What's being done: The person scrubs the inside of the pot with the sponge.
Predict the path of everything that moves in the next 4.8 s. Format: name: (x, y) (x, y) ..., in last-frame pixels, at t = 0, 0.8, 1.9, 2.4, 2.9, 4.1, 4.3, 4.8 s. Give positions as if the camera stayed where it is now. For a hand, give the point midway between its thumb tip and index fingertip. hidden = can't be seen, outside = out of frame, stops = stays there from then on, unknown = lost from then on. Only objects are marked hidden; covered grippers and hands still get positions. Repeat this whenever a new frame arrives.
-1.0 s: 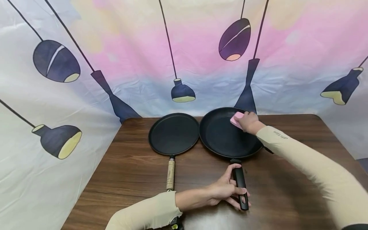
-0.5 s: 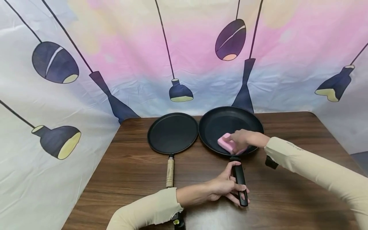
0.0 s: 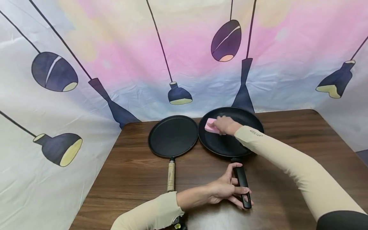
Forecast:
pink sponge: (212, 126) (222, 143) (238, 128) (213, 137) (215, 138) (245, 146) (251, 148) (211, 137)
right hand: (212, 129) (222, 147) (238, 134) (214, 139) (215, 141) unknown

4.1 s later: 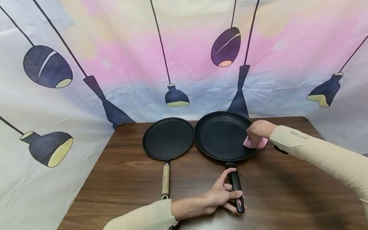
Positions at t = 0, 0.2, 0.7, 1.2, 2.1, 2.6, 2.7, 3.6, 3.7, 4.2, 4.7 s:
pink sponge: (240, 150) (247, 152) (207, 140) (202, 136) (200, 129) (210, 121) (218, 117) (244, 137) (248, 140) (249, 148) (250, 134)

